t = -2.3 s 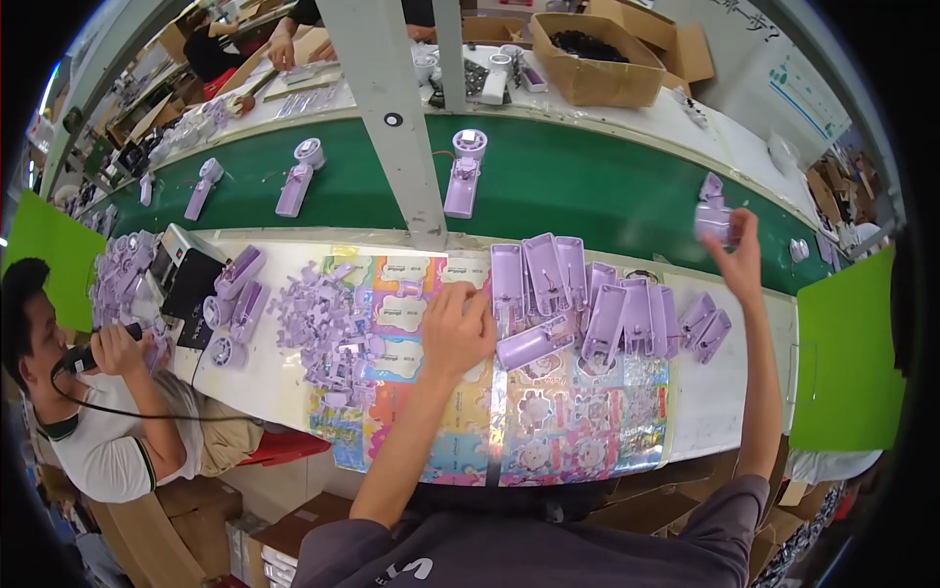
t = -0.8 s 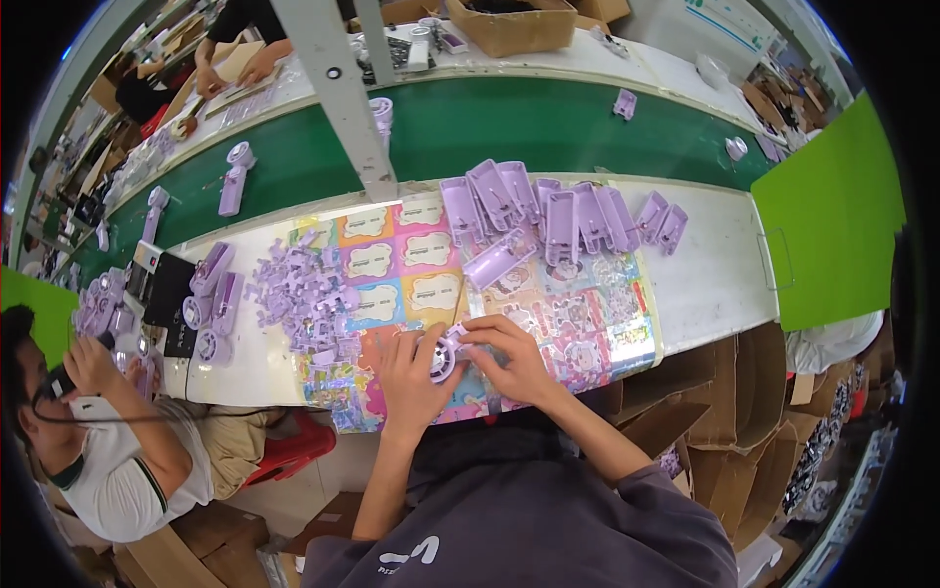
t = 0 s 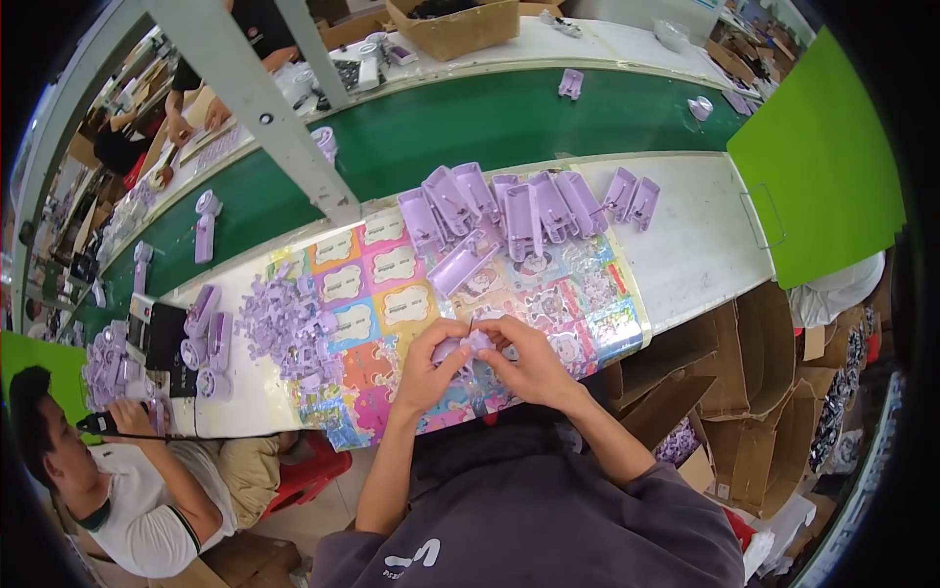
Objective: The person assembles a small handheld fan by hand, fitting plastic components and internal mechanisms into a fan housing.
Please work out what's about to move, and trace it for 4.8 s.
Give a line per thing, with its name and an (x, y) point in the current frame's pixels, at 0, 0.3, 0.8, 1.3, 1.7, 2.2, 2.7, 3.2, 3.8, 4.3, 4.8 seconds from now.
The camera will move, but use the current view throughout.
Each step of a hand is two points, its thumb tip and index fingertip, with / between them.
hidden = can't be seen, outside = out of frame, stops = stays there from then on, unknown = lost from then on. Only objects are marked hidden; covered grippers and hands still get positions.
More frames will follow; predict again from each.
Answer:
purple round fan head: (455, 354) (481, 373) (559, 339) (581, 319) (547, 319) (539, 309) (420, 110) (372, 128) (339, 134) stops
purple fan handle housing: (461, 266) (461, 266) (474, 260) (478, 306) (477, 339) (482, 330) (398, 171) (375, 171) (304, 203) stops
purple fan handle housing: (570, 84) (570, 84) (570, 84) (570, 84) (570, 84) (570, 84) (570, 84) (570, 84) (570, 84) (513, 85) (425, 126)
small purple plastic clip: (477, 341) (496, 350) (562, 326) (545, 321) (502, 334) (497, 321) (408, 140) (372, 149) stops
left hand: (469, 353)/(465, 338) (482, 357)/(482, 350) (500, 299)/(492, 258) (474, 328)/(470, 268) (480, 364)/(488, 316) (495, 339)/(496, 309) (405, 142)/(404, 146) (370, 155)/(360, 155) (399, 270)/(400, 259) (413, 272)/(406, 264) (414, 266)/(405, 251)
right hand: (480, 358)/(475, 329) (500, 367)/(493, 340) (524, 357)/(555, 318) (552, 342)/(580, 290) (538, 346)/(522, 296) (545, 326)/(509, 285) (529, 310)/(530, 294) (525, 303)/(528, 294) (498, 264)/(498, 261) (519, 117)/(501, 98) (465, 161)/(431, 144)

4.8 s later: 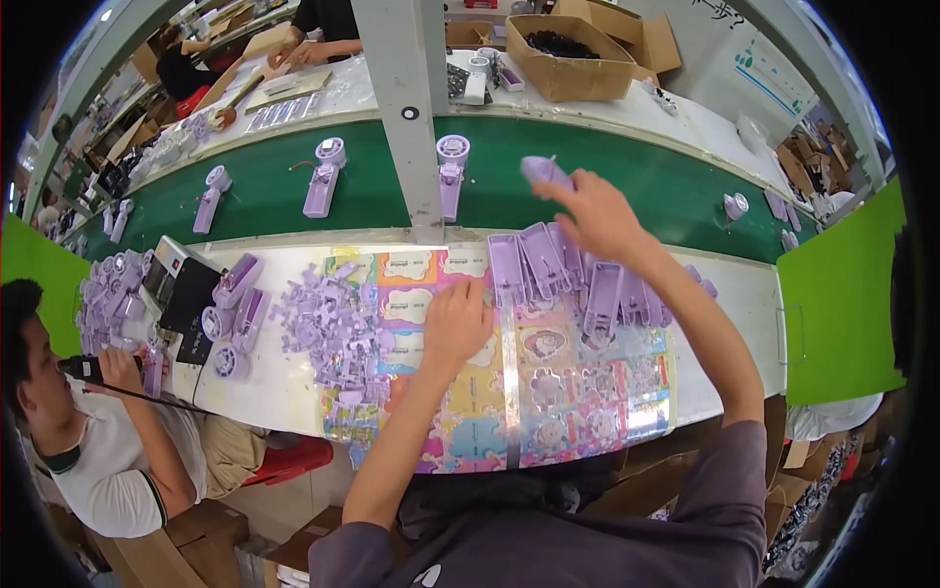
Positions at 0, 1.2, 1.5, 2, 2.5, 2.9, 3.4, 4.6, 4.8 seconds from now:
purple fan handle housing: (546, 175) (515, 353) (483, 356) (478, 335) (475, 276) (476, 267) stops
small purple plastic clip: hidden (404, 351) (596, 361) (611, 363) (610, 362) (610, 362) (614, 353) (615, 361) (622, 366)
left hand: (481, 305)/(477, 288) (495, 374)/(483, 339) (457, 362)/(464, 343) (471, 361)/(450, 335) (461, 308)/(452, 267) (461, 309)/(452, 268) (478, 310)/(454, 263) (477, 310)/(454, 270) (466, 314)/(448, 275)
right hand: (566, 219)/(540, 192) (410, 359)/(415, 343) (585, 375)/(603, 363) (599, 373)/(613, 374) (600, 370)/(613, 373) (600, 370)/(613, 374) (605, 360)/(625, 351) (604, 369)/(624, 346) (614, 371)/(636, 353)

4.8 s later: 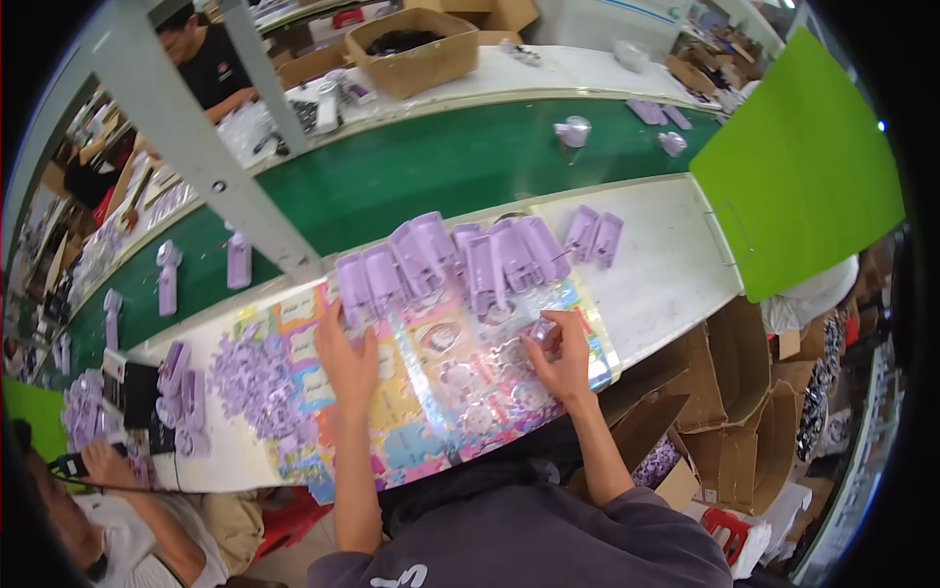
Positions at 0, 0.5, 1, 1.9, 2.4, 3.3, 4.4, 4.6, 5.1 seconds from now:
purple fan handle housing: (354, 288) (354, 288) (354, 288) (354, 288) (354, 288) (354, 288) (354, 288) (354, 288) (354, 321)
purple round fan head: (573, 132) (573, 132) (551, 117) (401, 408) (392, 418) (435, 447) (417, 432) (430, 412) (481, 390)
small purple plastic clip: (539, 331) hidden hidden (481, 374) (472, 379) (444, 405) (422, 394) (435, 372) (465, 360)
left hand: (369, 331)/(339, 301) (369, 337)/(333, 300) (373, 337)/(337, 300) (434, 416)/(384, 382) (423, 420)/(396, 383) (432, 415)/(427, 397) (405, 398)/(410, 393) (391, 371)/(394, 354) (352, 345)/(354, 328)
right hand: (533, 338)/(549, 312) (593, 168)/(599, 154) (556, 146)/(568, 123) (478, 400)/(454, 349) (457, 394)/(442, 377) (440, 416)/(442, 358) (426, 406)/(421, 388) (442, 376)/(435, 363) (469, 400)/(474, 361)

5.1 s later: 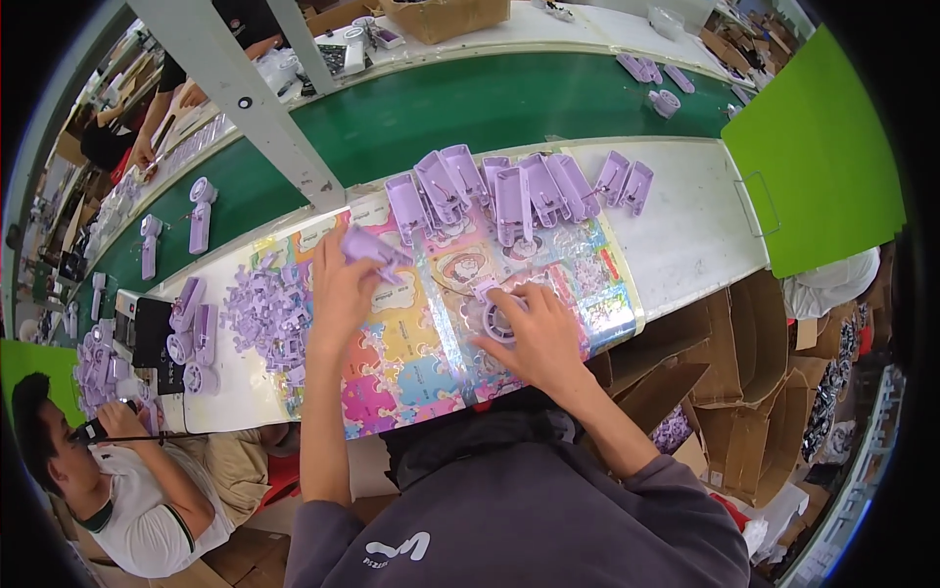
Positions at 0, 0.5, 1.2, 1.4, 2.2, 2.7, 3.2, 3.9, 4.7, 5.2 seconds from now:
purple fan handle housing: (373, 251) (408, 317) (426, 329) (429, 327) (362, 148) (274, 191) stops
purple round fan head: (502, 316) (502, 315) (485, 310) (487, 309) (347, 120) (338, 122) stops
purple round fan head: (664, 103) (664, 103) (664, 103) (664, 103) (664, 103) (664, 103) (606, 73) (330, 267) (304, 367) (369, 366)
small purple plastic clip: (486, 293) (467, 322) (457, 316) (461, 314) (349, 140) (343, 144) (343, 144) hidden hidden hidden
small purple plastic clip: hidden hidden hidden hidden hidden hidden hidden hidden (328, 281) (397, 328)
left hand: (369, 277)/(372, 258) (406, 337)/(409, 282) (450, 344)/(448, 306) (453, 334)/(449, 298) (349, 145)/(325, 137) (374, 227)/(375, 222) (379, 222)/(380, 216) (390, 258)/(388, 241) (312, 354)/(291, 341) (407, 360)/(381, 327)
right hand: (488, 336)/(496, 293) (500, 348)/(478, 314) (496, 336)/(461, 320) (504, 329)/(456, 322) (519, 295)/(520, 284) (612, 142)/(615, 132) (630, 115)/(632, 93) (413, 274)/(412, 225) (333, 289)/(337, 270) (402, 339)/(399, 315)

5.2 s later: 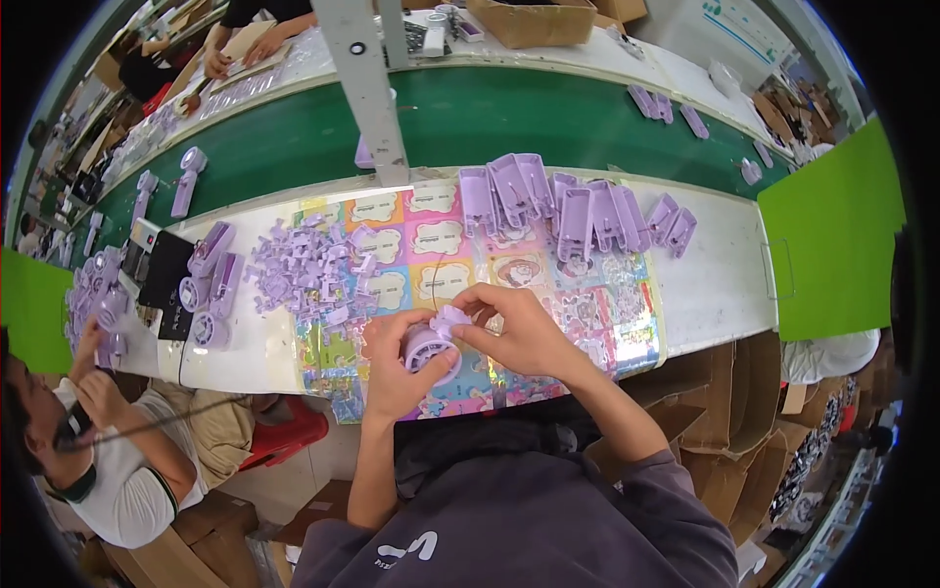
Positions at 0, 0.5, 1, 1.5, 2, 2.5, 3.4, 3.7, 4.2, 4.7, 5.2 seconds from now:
purple round fan head: (430, 353) (487, 379) (536, 339) (575, 328) (559, 332) (552, 320) (553, 244) (461, 92) (402, 92) stops
purple fan handle housing: (474, 200) (474, 200) (474, 200) (465, 242) (468, 314) (476, 323) (478, 275) (442, 145) (453, 136) (410, 138) (410, 138)
purple fan handle housing: (693, 122) (693, 122) (693, 122) (693, 122) (693, 122) (693, 122) (693, 122) (693, 122) (693, 122) (647, 96) (595, 102)
purple fan handle housing: (662, 109) (662, 109) (662, 109) (662, 109) (662, 109) (662, 109) (662, 109) (662, 109) (662, 109) (662, 109) (584, 93)
purple fan handle housing: (643, 103) (643, 103) (643, 103) (643, 103) (643, 103) (643, 103) (643, 103) (643, 103) (643, 103) (643, 103) (572, 87)
small purple plastic clip: (451, 319) (505, 344) (552, 312) (585, 315) (547, 332) (516, 325) (514, 266) (456, 116) (457, 102) stops
left hand: (451, 353)/(430, 315) (482, 351)/(482, 342) (504, 324)/(506, 303) (455, 263)/(459, 243) (471, 339)/(479, 307) (477, 349)/(479, 303) (496, 277)/(494, 248) (452, 122)/(441, 122) (448, 145)/(438, 127) (461, 188)/(464, 185) (461, 193)/(463, 186)
right hand: (456, 331)/(456, 306) (498, 360)/(498, 340) (503, 369)/(517, 324) (532, 340)/(566, 294) (533, 355)/(548, 302) (530, 344)/(526, 296) (550, 307)/(572, 252) (539, 314)/(543, 296) (545, 318)/(549, 311) (643, 117)/(641, 108) (574, 86)/(602, 89)

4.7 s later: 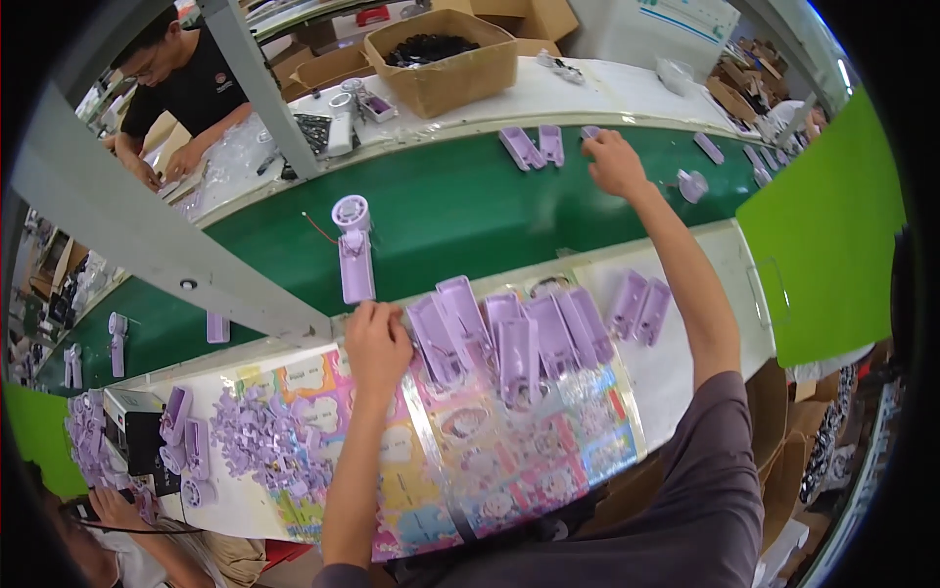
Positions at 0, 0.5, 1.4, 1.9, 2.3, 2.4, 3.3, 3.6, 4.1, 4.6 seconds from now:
purple round fan head: (692, 185) (692, 185) (692, 185) (692, 185) (692, 185) (692, 185) (692, 185) (658, 185) (648, 178) (390, 537)
purple fan handle housing: (592, 135) (534, 148) (501, 401) (434, 361) (422, 319) (422, 319) (422, 319) (422, 319) hidden hidden
purple fan handle housing: (551, 144) (520, 151) (475, 447) (399, 416) (400, 382) stops
purple fan handle housing: (521, 148) (504, 151) (455, 470) (381, 449) (354, 424) (359, 420) (380, 396) stops
purple fan handle housing: hidden hidden hidden hidden hidden hidden (433, 467) (444, 465) (427, 451) (400, 458)
left hand: (392, 320)/(395, 316) (392, 327)/(394, 318) (382, 314)/(384, 309) (396, 466)/(381, 452) (391, 455)/(363, 429) (391, 453)/(365, 425) (423, 488)/(398, 463) (438, 483)/(410, 452) (432, 468)/(402, 446) (405, 535)/(362, 473)
right hand: (591, 162)/(587, 153) (508, 141)/(540, 133) (493, 433)/(510, 386) (398, 436)/(403, 398) (449, 425)/(454, 409) (477, 428)/(481, 418) (576, 321)/(581, 318) (659, 198)/(658, 175) (637, 183)/(657, 161) (418, 526)/(410, 472)

